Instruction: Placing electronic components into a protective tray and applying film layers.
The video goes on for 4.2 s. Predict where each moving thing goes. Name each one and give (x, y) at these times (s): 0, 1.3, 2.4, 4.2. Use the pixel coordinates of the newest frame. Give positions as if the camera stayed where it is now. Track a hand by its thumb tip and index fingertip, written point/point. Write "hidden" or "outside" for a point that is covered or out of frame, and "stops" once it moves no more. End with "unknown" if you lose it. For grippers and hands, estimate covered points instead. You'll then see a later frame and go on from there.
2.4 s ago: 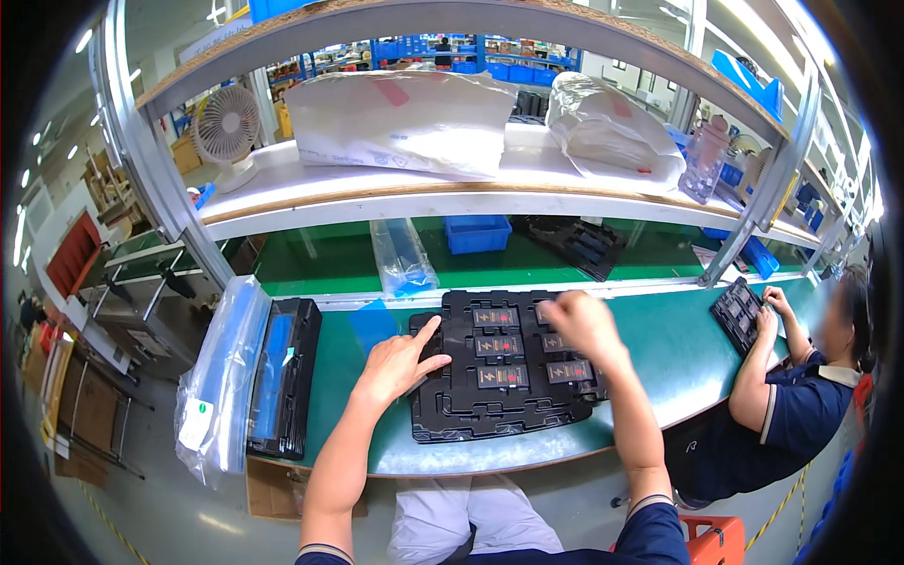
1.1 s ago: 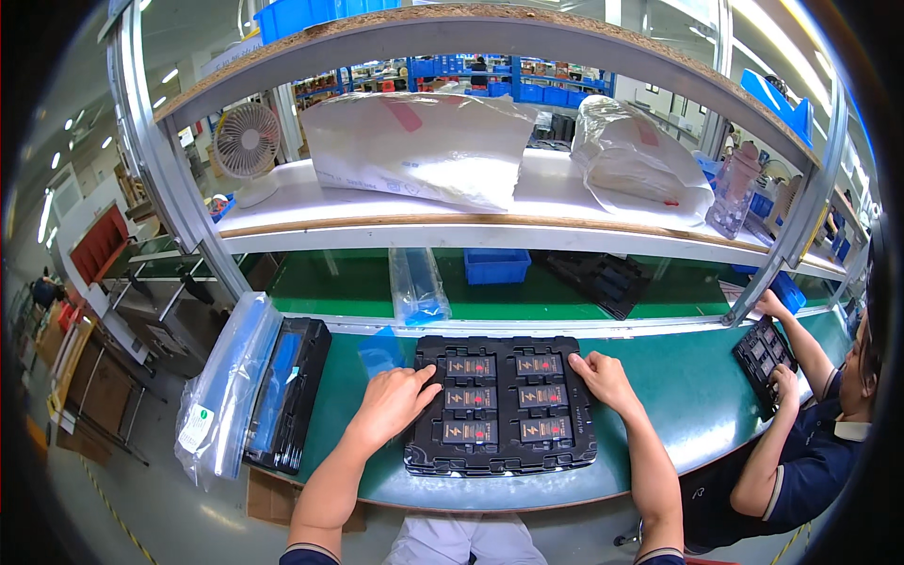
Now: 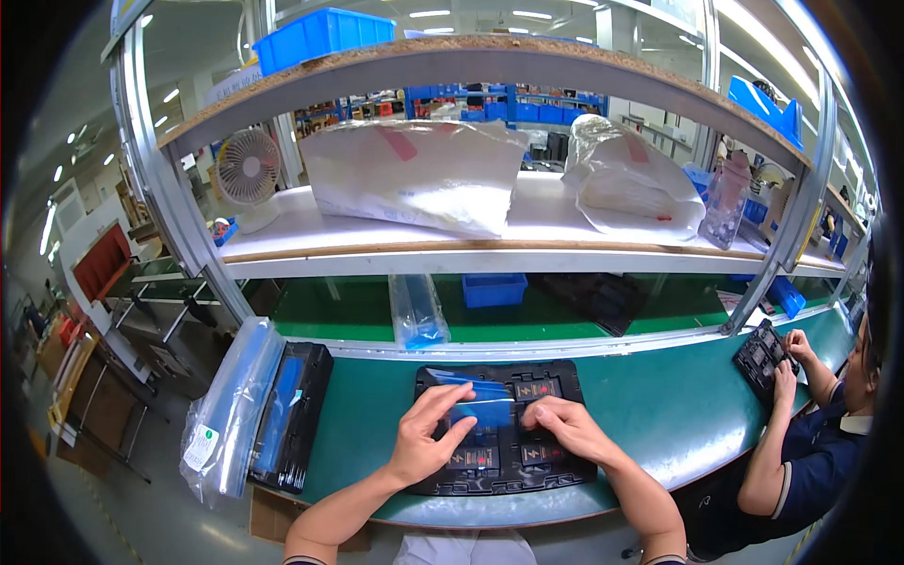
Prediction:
backing sheet of blue films: (473, 397) (493, 410) (429, 381) hidden
small blue protective film piece: hidden (503, 426) (541, 386) (534, 391)
left hand: (467, 422)/(470, 391) (490, 439)/(481, 405) (440, 399)/(438, 375) unknown
right hand: (535, 414)/(527, 421) (517, 439)/(517, 431) (561, 379)/(559, 387) (551, 384)/(554, 389)

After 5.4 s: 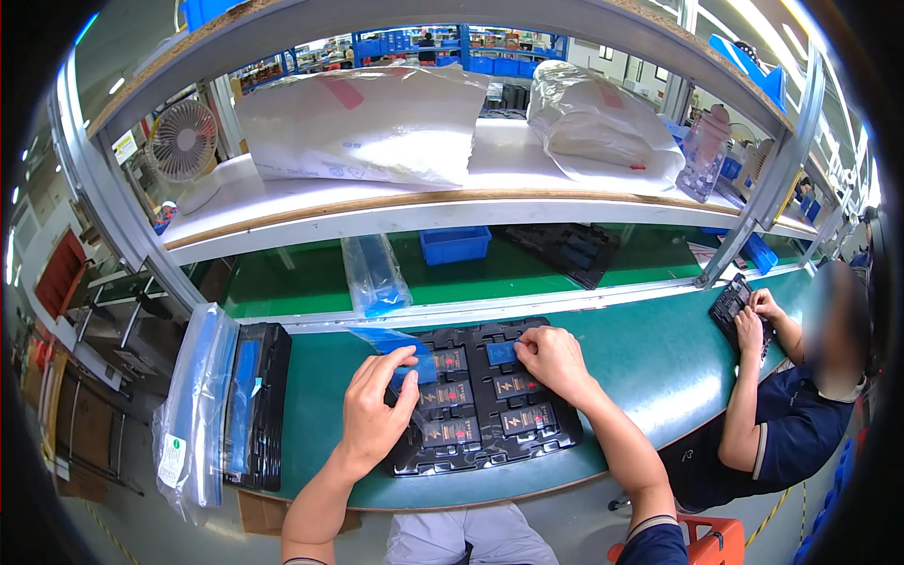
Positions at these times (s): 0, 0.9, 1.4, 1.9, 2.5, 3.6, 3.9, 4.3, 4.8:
backing sheet of blue films: hidden hidden (404, 352) (405, 349) (404, 350) (404, 352) (403, 352) (436, 327) (443, 331)
small blue protective film piece: (503, 353) (502, 353) (515, 343) (507, 348) (506, 349) (504, 352) (503, 353) (504, 350) (519, 343)
right hand: (521, 345)/(527, 345) (520, 344)/(525, 346) (529, 327)/(528, 338) (525, 337)/(529, 346) (524, 339)/(529, 347) (523, 342)/(528, 346) (523, 341)/(528, 346) (520, 338)/(529, 346) (537, 332)/(537, 344)

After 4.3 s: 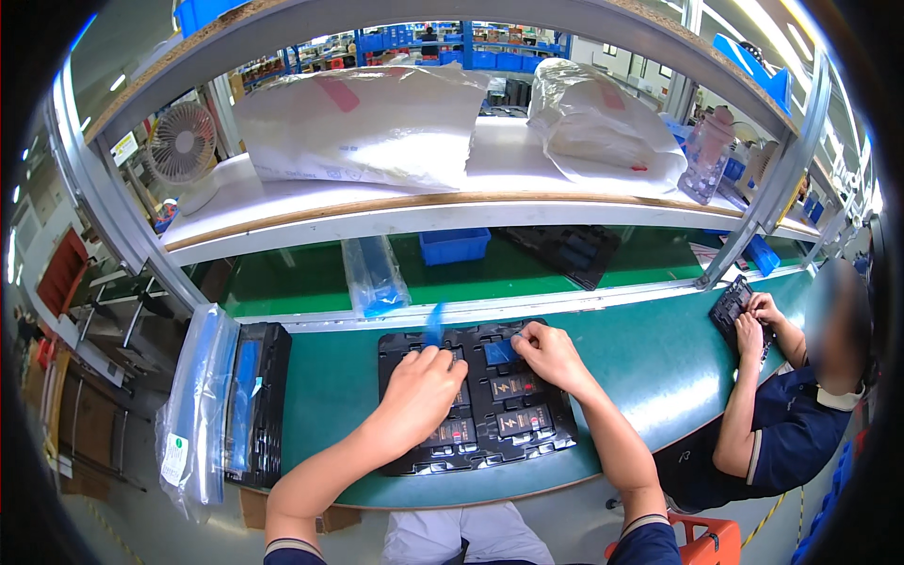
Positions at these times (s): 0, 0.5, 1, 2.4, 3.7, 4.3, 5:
backing sheet of blue films: (434, 329) (441, 332) (434, 333) hidden (442, 352) (451, 364) (446, 381)
left hand: (450, 382)/(458, 367) (466, 385)/(482, 364) (466, 384)/(476, 361) unknown
right hand: (518, 340)/(527, 347) (535, 334)/(535, 346) (525, 344)/(529, 352) (521, 350)/(527, 354) (476, 374)/(470, 369) (486, 384)/(488, 372) (490, 378)/(482, 371)

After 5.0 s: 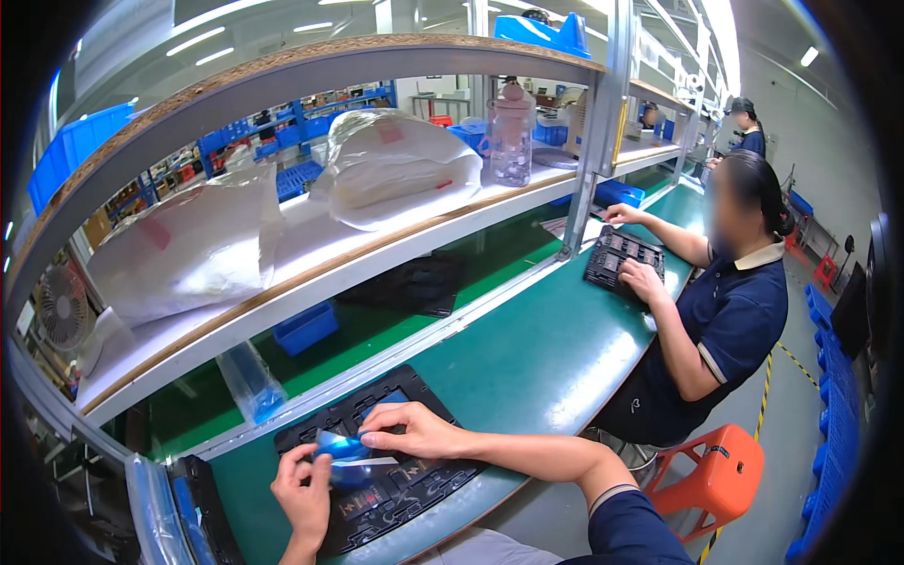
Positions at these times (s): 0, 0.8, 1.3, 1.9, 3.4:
backing sheet of blue films: (340, 455) (295, 452) (321, 451) (325, 468) (329, 464)
small blue protective film piece: (355, 446) (398, 409) (411, 423) (411, 432) (409, 433)
left hand: (322, 458)/(314, 453) (343, 475)/(340, 476) (386, 474)/(381, 462) (393, 477)/(386, 457) (393, 478)/(390, 451)
right hand: (370, 439)/(365, 434) (414, 395)/(418, 401) (424, 411)/(429, 415) (423, 415)/(431, 420) (421, 419)/(429, 421)

